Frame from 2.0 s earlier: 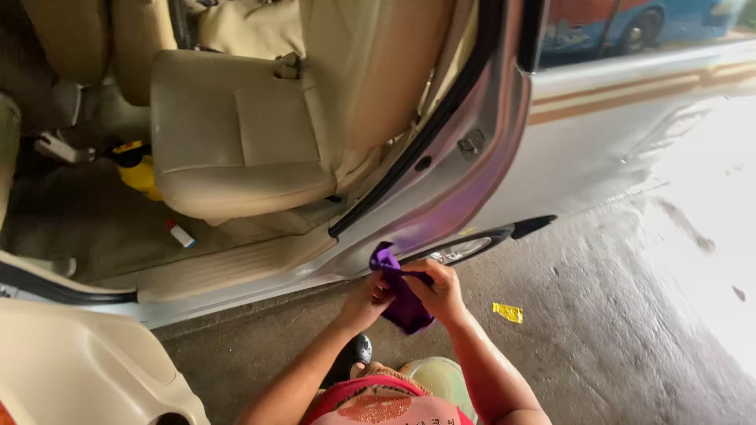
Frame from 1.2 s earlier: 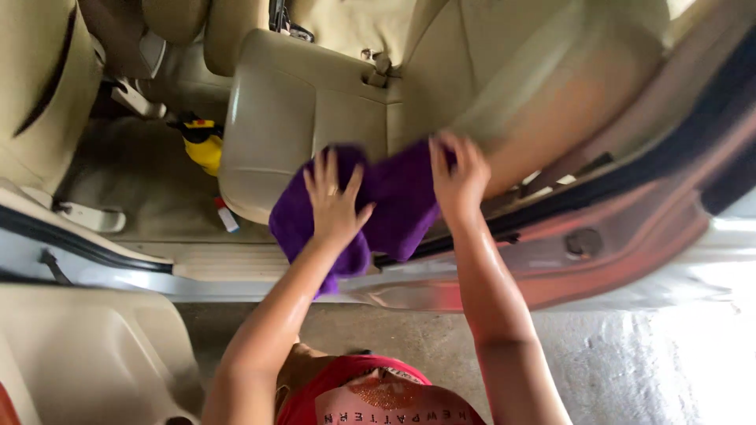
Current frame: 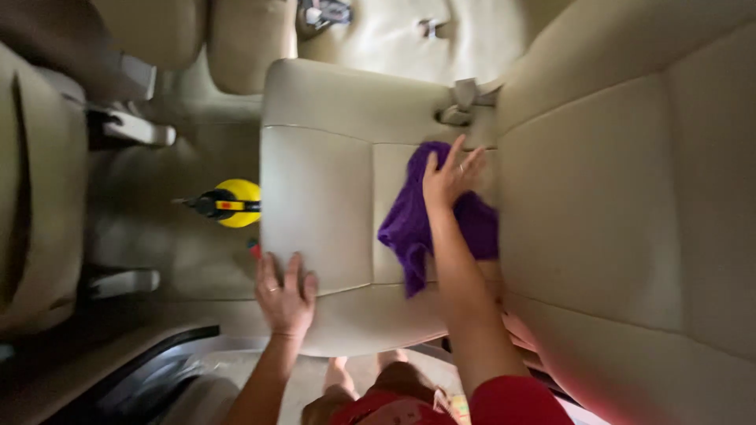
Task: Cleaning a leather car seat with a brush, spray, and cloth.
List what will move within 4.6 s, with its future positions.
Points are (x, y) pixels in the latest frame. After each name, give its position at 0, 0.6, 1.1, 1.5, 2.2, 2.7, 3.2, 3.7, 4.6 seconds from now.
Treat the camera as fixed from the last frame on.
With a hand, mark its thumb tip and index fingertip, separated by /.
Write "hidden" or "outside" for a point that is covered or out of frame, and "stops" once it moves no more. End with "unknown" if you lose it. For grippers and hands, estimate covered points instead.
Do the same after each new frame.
purple cloth: (432, 221) (396, 160) (354, 188) (298, 318) (443, 294) (401, 264) (463, 342) (529, 376) (521, 410)
yellow pump spray bottle: (232, 203) (232, 203) (232, 203) (232, 203) (232, 203) (207, 256) (200, 300) (595, 404) outside
left hand: (310, 278)/(291, 256) (313, 277)/(298, 259) (311, 292)/(285, 276) (231, 337)/(233, 325) (304, 209)/(300, 208) (175, 271)/(190, 260) (133, 337)/(166, 334) outside outside
right hand: (430, 155)/(465, 137) (364, 161)/(383, 143) (329, 175)/(346, 153) (316, 347)/(299, 334) (455, 281)/(470, 275) (410, 244)/(427, 251) (506, 325)/(484, 309) (571, 365)/(554, 343) (556, 404)/(538, 385)

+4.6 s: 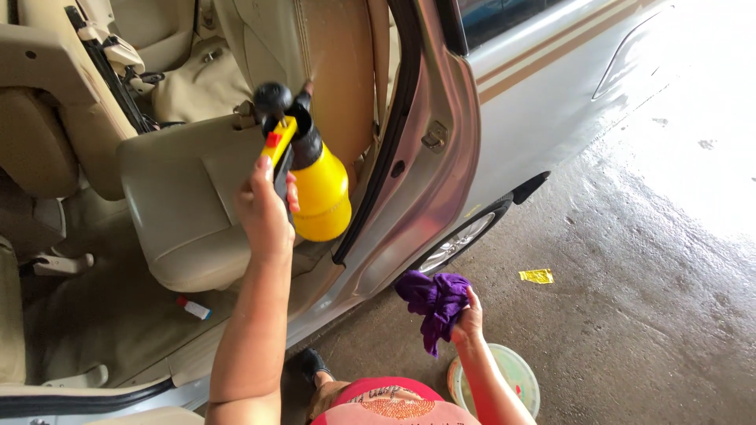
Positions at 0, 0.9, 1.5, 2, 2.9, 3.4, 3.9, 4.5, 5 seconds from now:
purple cloth: (435, 303) (410, 303) (366, 284) (394, 204) (322, 242) (301, 238) (303, 219) (316, 222) (318, 232)
yellow pump spray bottle: (311, 179) (338, 233) (228, 270) (169, 324) (185, 312) stops
blue scrub brush with red handle: (194, 308) (194, 308) (194, 308) (194, 308) (194, 308) hidden hidden (392, 202) (405, 169)
left hand: (261, 159)/(284, 168) (312, 216)/(324, 223) (138, 284)/(174, 271) (147, 338)/(152, 338) (218, 333)/(199, 345) (265, 315)/(248, 308) unknown
right hand: (469, 284)/(446, 279) (431, 273)/(409, 278) (388, 255)/(369, 260) (393, 199)/(414, 182) (313, 251)/(326, 231) (295, 248)/(308, 229) (278, 302)/(254, 273) (401, 226)/(390, 234) (402, 199)/(389, 207)

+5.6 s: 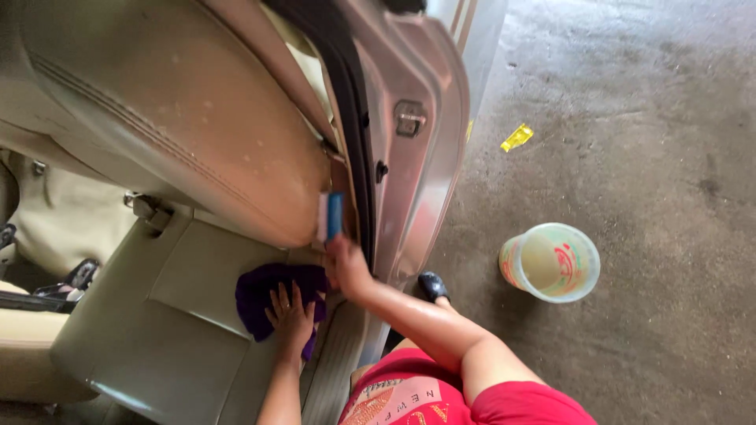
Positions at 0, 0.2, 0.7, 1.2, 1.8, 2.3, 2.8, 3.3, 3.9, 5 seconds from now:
purple cloth: (279, 300) (282, 295) (280, 298) (253, 256) (229, 226) (229, 235) (223, 216) (117, 84) (139, 76) (170, 144)
blue scrub brush with red handle: (331, 222) (328, 199) (331, 156) (299, 107) (285, 119) (278, 138) (270, 135) (311, 196) (332, 211) (327, 138)
left hand: (312, 299)/(294, 279) (304, 294)/(295, 282) (289, 294)/(280, 287) (218, 260)/(205, 250) (231, 208)/(203, 193) (237, 210)/(213, 194) (217, 199)/(199, 186) (84, 64)/(51, 47) (132, 65)/(99, 39) (192, 159)/(156, 135)
right hand: (341, 223)/(329, 238) (338, 210)/(326, 229) (337, 187)/(328, 208) (316, 148)/(311, 132) (305, 149)/(307, 154) (292, 148)/(306, 137) (292, 154)/(311, 140) (321, 202)/(331, 193) (335, 220)/(346, 216) (326, 180)/(339, 145)

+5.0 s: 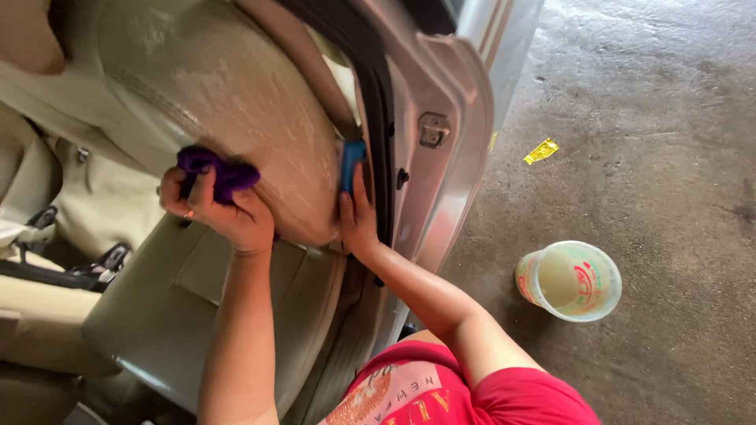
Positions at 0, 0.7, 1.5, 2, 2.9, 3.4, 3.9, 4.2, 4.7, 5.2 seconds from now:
purple cloth: (216, 176) (215, 181) (213, 192) (215, 192) (214, 206) (251, 229) (258, 240) (262, 235) (268, 246) (267, 251)
blue scrub brush with red handle: (351, 170) (344, 162) (321, 129) (293, 150) (210, 117) (222, 161) (279, 193) (275, 177) (339, 242) (336, 253)
left hand: (233, 190)/(206, 169) (230, 193)/(203, 171) (225, 198)/(201, 176) (226, 199)/(203, 177) (219, 207)/(199, 187) (239, 224)/(235, 209) (246, 229)/(244, 218) (249, 226)/(247, 213) (253, 233)/(252, 221) (256, 241)/(252, 223)
right hand: (347, 207)/(361, 175) (345, 199)/(354, 170) (328, 185)/(337, 145) (310, 186)/(307, 143) (259, 171)/(223, 134) (263, 198)/(239, 154) (312, 217)/(293, 191) (312, 201)/(302, 184) (357, 238)/(338, 225) (353, 254)/(358, 234)

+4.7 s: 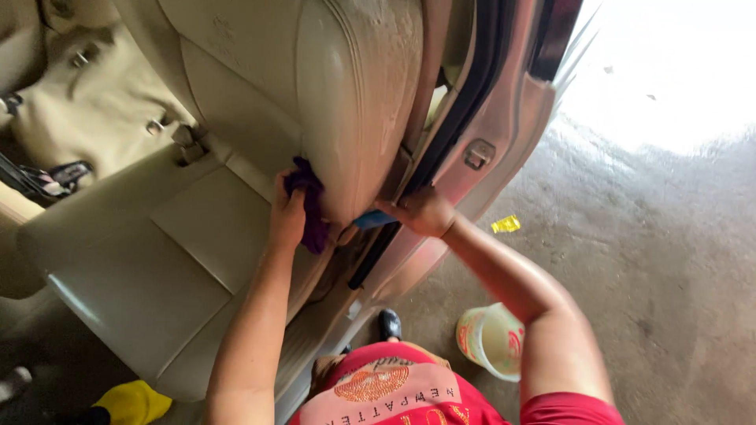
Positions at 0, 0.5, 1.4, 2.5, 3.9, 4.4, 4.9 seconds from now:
purple cloth: (308, 202) (307, 206) (302, 207) (307, 203) (288, 255) (295, 260) (296, 261)
blue scrub brush with red handle: (373, 218) (369, 227) (349, 46) (369, 65) (341, 213) (350, 221) (340, 207)
left hand: (300, 185)/(301, 174) (300, 194)/(301, 176) (297, 198)/(294, 183) (285, 168)/(283, 157) (296, 290)/(274, 256) (304, 293)/(277, 257) (299, 284)/(275, 257)
right hand: (390, 220)/(377, 202) (385, 233)/(395, 215) (369, 117)/(368, 69) (386, 109)/(387, 53) (365, 219)/(352, 207) (367, 225)/(361, 217) (368, 218)/(358, 212)

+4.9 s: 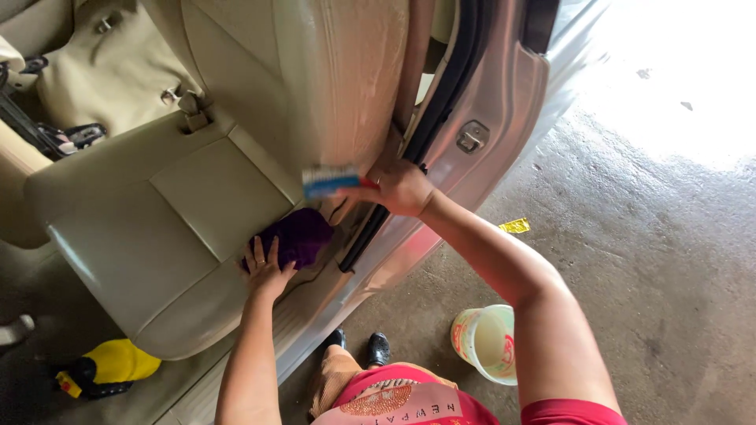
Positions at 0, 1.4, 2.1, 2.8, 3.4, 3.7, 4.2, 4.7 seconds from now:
purple cloth: (294, 240) (308, 236) (302, 236) (309, 234) (312, 239) stops
blue scrub brush with red handle: (333, 183) (330, 21) outside (381, 161) (392, 136) (382, 177) (387, 164) (403, 164)
left hand: (296, 263)/(274, 235) (305, 260)/(290, 233) stops
right hand: (362, 196)/(351, 189) (372, 78)/(365, 47) outside (381, 171)/(394, 150) (380, 168)/(391, 150) (373, 197)/(388, 175) (368, 195)/(376, 181) (390, 191)/(410, 166)

